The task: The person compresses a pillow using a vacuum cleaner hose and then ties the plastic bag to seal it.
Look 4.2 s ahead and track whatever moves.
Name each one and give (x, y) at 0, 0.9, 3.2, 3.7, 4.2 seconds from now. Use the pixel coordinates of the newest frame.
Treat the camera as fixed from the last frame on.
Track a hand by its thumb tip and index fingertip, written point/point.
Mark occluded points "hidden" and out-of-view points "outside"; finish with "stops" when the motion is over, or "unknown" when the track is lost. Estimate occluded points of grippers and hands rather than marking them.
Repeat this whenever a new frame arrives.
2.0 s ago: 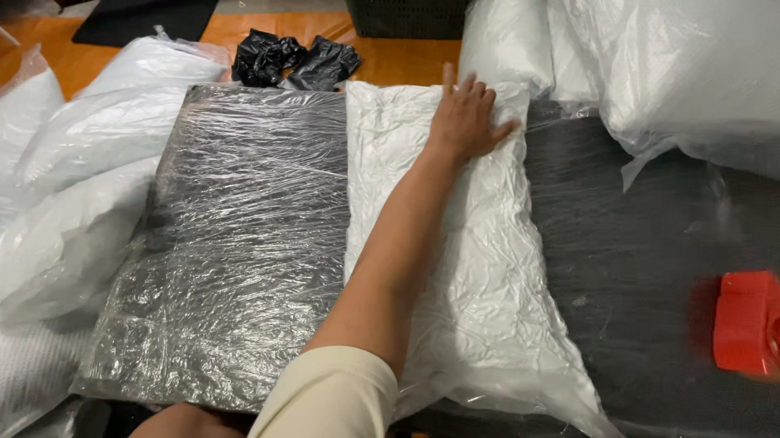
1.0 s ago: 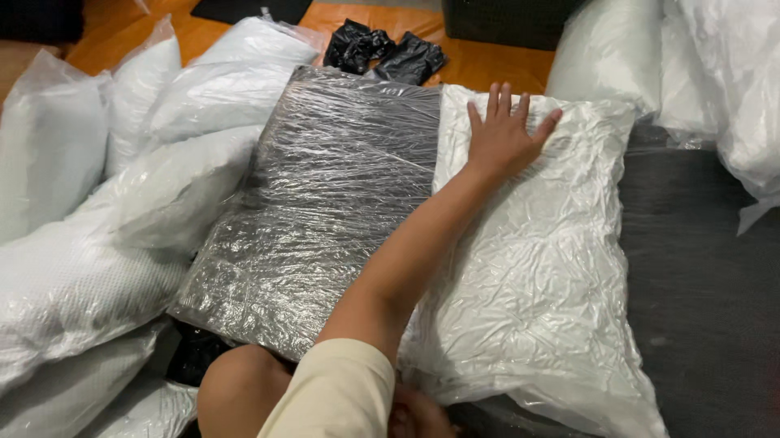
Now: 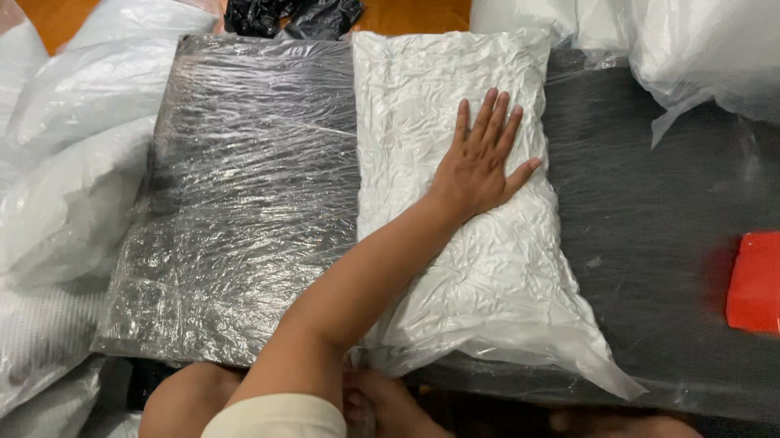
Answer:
white pillow in clear plastic bag: (461, 195) (460, 201) (469, 211) (478, 210) (470, 214)
left hand: (540, 165)/(521, 104) (546, 139)/(518, 110) (551, 123)/(531, 74) (596, 185)/(567, 123) (580, 239)/(570, 195)
right hand: (341, 381)/(352, 386) (350, 378)/(364, 386) (467, 106)/(457, 123) unknown

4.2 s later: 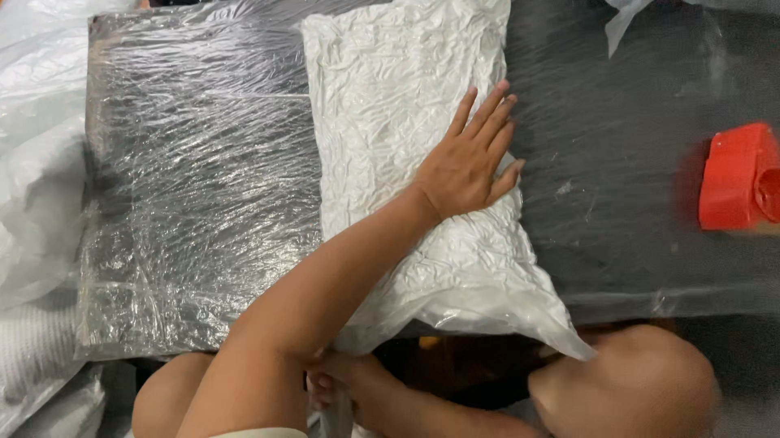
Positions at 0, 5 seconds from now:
left hand: (527, 170)/(514, 126) (407, 9)/(369, 24)

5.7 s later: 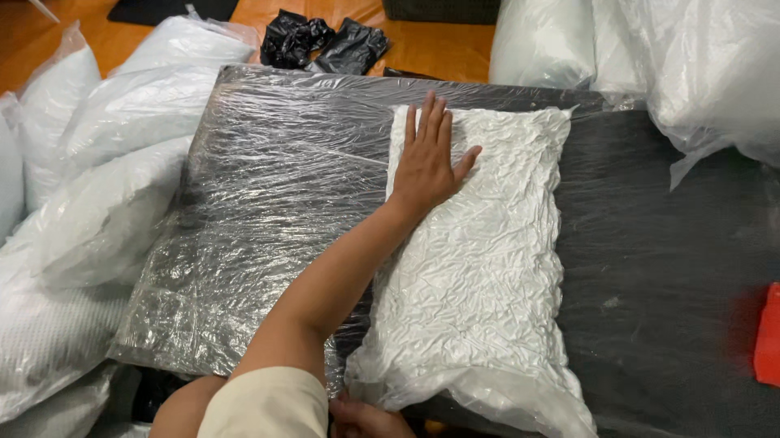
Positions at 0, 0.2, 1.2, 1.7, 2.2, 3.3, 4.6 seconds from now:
left hand: (476, 151)/(445, 114) (479, 148)/(453, 109) (551, 330)/(553, 253) (579, 354)/(606, 297) (580, 372)/(553, 320) (427, 237)/(388, 240) (464, 249)/(442, 192)

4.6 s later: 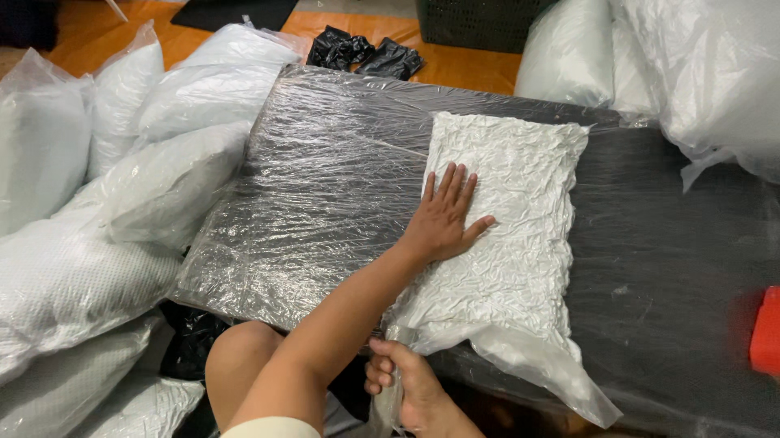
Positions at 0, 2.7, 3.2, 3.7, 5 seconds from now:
left hand: (491, 220)/(475, 171) (575, 122)/(536, 131) (605, 121)/(567, 126) (500, 109)/(480, 103) (453, 281)/(431, 282)

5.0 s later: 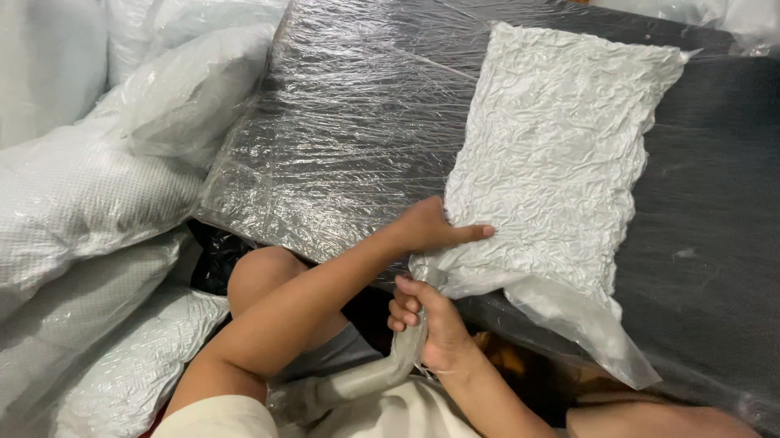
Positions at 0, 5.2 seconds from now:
left hand: (490, 234)/(462, 232) (667, 196)/(634, 180)

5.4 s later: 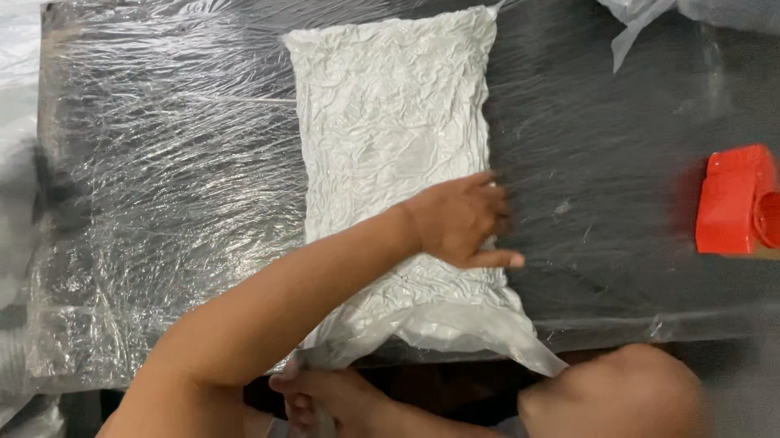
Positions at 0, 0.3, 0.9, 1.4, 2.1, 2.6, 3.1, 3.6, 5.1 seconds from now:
white pillow in clear plastic bag: (396, 176) (403, 174) (409, 178) (412, 195) (409, 194) (412, 189) (402, 205) (393, 225) (406, 206)
grey vacuum cleaner hose: (322, 420) (327, 435) outside (329, 436) outside outside outside (327, 437) (318, 334)
left hand: (515, 267)/(490, 228) (526, 267)/(503, 237) (522, 298)/(521, 261) (436, 242)/(441, 175) (314, 94)/(299, 119) (330, 99)/(320, 103) (287, 346)/(281, 318) outside/(318, 424) (467, 371)/(502, 279)
right hand: (275, 382)/(302, 389) (281, 383)/(303, 392) (297, 388)/(319, 394) (286, 379)/(311, 383) (290, 384)/(322, 402) (300, 383)/(326, 399) (295, 378)/(320, 386) (290, 376)/(318, 384) (342, 347)/(350, 354)

